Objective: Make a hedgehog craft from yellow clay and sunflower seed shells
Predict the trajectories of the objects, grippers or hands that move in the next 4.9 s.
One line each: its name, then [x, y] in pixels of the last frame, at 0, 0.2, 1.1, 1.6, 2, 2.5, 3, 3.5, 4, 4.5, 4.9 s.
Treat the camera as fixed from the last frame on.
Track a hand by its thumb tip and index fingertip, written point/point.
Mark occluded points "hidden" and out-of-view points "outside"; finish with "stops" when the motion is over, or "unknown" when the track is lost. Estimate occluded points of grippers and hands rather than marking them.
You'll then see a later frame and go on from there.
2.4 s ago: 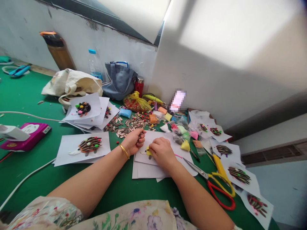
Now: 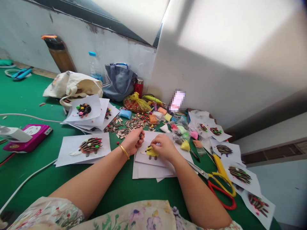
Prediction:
handful of sunflower seed shells: [141, 136] [141, 136] [141, 136] [141, 136] [141, 137] [141, 138] [142, 139] [141, 137] [140, 136] [140, 137] [144, 144]
sunflower seed shell: hidden hidden hidden hidden hidden hidden hidden [154, 133] [150, 145] [150, 144] [152, 135]
left hand: [143, 127]/[144, 133] [144, 128]/[144, 133] [145, 129]/[144, 134] [144, 129]/[144, 133] [144, 129]/[144, 133] [144, 131]/[145, 132] [145, 133]/[147, 131] [143, 131]/[144, 130] [142, 132]/[143, 130] [143, 131]/[143, 130] [152, 134]/[150, 138]
right hand: [152, 144]/[151, 146] [152, 146]/[150, 147] [152, 147]/[148, 146] [152, 148]/[145, 150] [152, 149]/[145, 151] [155, 137]/[151, 137] [151, 138]/[149, 135] [157, 135]/[154, 135] [153, 145]/[147, 147] [154, 142]/[150, 144] [157, 135]/[154, 136]

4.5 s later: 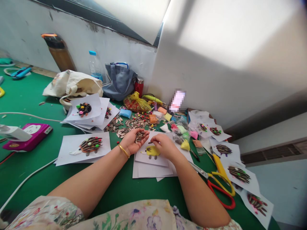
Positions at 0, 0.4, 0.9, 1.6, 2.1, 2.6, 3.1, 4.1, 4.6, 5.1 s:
handful of sunflower seed shells: [140, 136] [144, 143] [142, 143] [139, 136] [139, 136] [139, 138] [140, 137] [142, 136] [142, 146] [140, 140]
sunflower seed shell: [150, 143] [152, 135] [153, 136] [150, 147] [149, 148] [149, 148] hidden hidden hidden hidden
sunflower seed shell: hidden hidden hidden hidden hidden hidden hidden [148, 130] [152, 136] [150, 147]
left hand: [143, 131]/[143, 130] [152, 134]/[150, 138] [149, 132]/[148, 136] [143, 129]/[142, 132] [143, 129]/[142, 132] [142, 129]/[142, 131] [141, 129]/[142, 129] [142, 128]/[145, 129] [151, 135]/[149, 136] [145, 130]/[146, 132]
right hand: [154, 142]/[150, 143] [157, 135]/[154, 136] [155, 137]/[155, 138] [153, 145]/[151, 148] [152, 146]/[152, 148] [151, 141]/[150, 142] [143, 146]/[140, 146] [150, 131]/[150, 131] [154, 138]/[153, 137] [155, 148]/[152, 149]

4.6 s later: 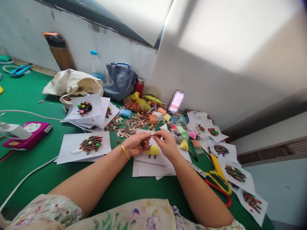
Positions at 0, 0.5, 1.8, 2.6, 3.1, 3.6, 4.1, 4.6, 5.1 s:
handful of sunflower seed shells: [142, 145] [140, 139] [141, 137] [141, 138] [140, 135] stops
sunflower seed shell: [152, 135] [150, 147] [149, 148] hidden hidden hidden hidden hidden hidden
left hand: [151, 134]/[149, 136] [145, 129]/[146, 132] [140, 127]/[145, 129] [141, 126]/[144, 130] [140, 126]/[147, 127] [137, 125]/[143, 126] stops
right hand: [154, 137]/[153, 137] [154, 147]/[152, 149] [152, 148]/[151, 148] [145, 136]/[145, 137] [144, 139]/[143, 139] [155, 145]/[152, 144] [154, 153]/[150, 151] [153, 153]/[151, 153] [151, 152]/[151, 154]

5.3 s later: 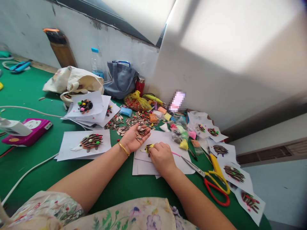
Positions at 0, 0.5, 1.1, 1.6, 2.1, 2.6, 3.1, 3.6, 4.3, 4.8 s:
right hand: [151, 152]/[151, 153] [142, 140]/[138, 135] [158, 145]/[155, 144] [155, 146]/[153, 147] [154, 146]/[152, 147] [152, 133]/[151, 132] [151, 133]/[151, 134] [159, 143]/[156, 144] [155, 144]/[152, 144] [156, 142]/[153, 141]

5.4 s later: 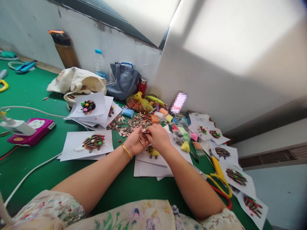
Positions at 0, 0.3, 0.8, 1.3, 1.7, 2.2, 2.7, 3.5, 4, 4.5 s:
sunflower seed shell: hidden hidden hidden hidden hidden [157, 135] [156, 149] [154, 149] hidden hidden
right hand: [148, 134]/[147, 134] [153, 130]/[150, 130] [146, 133]/[145, 131] [153, 126]/[150, 126] [150, 128]/[148, 129] [159, 137]/[156, 135] [158, 150]/[155, 150] [155, 149]/[152, 149] [151, 135]/[150, 136] [154, 132]/[151, 133]

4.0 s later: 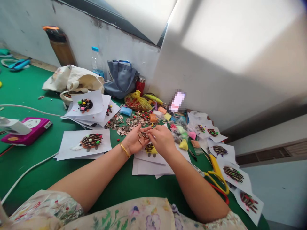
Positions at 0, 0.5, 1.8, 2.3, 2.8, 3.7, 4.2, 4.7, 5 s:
handful of sunflower seed shells: [143, 135] [143, 134] [142, 134] [142, 135] [139, 131] hidden hidden hidden hidden
sunflower seed shell: hidden hidden hidden hidden [151, 127] [156, 146] stops
left hand: [142, 125]/[150, 127] [139, 124]/[148, 125] [139, 124]/[148, 126] [140, 124]/[150, 126] [136, 120]/[145, 122] [143, 122]/[145, 123] [137, 118]/[141, 119] [130, 115]/[131, 114] [133, 126]/[128, 121]
right hand: [150, 134]/[148, 134] [153, 131]/[149, 131] [156, 145]/[154, 146] [148, 135]/[146, 135] [155, 128]/[152, 127] [160, 148]/[157, 147] [158, 147]/[156, 148] [160, 146]/[156, 145] [164, 144]/[159, 143]

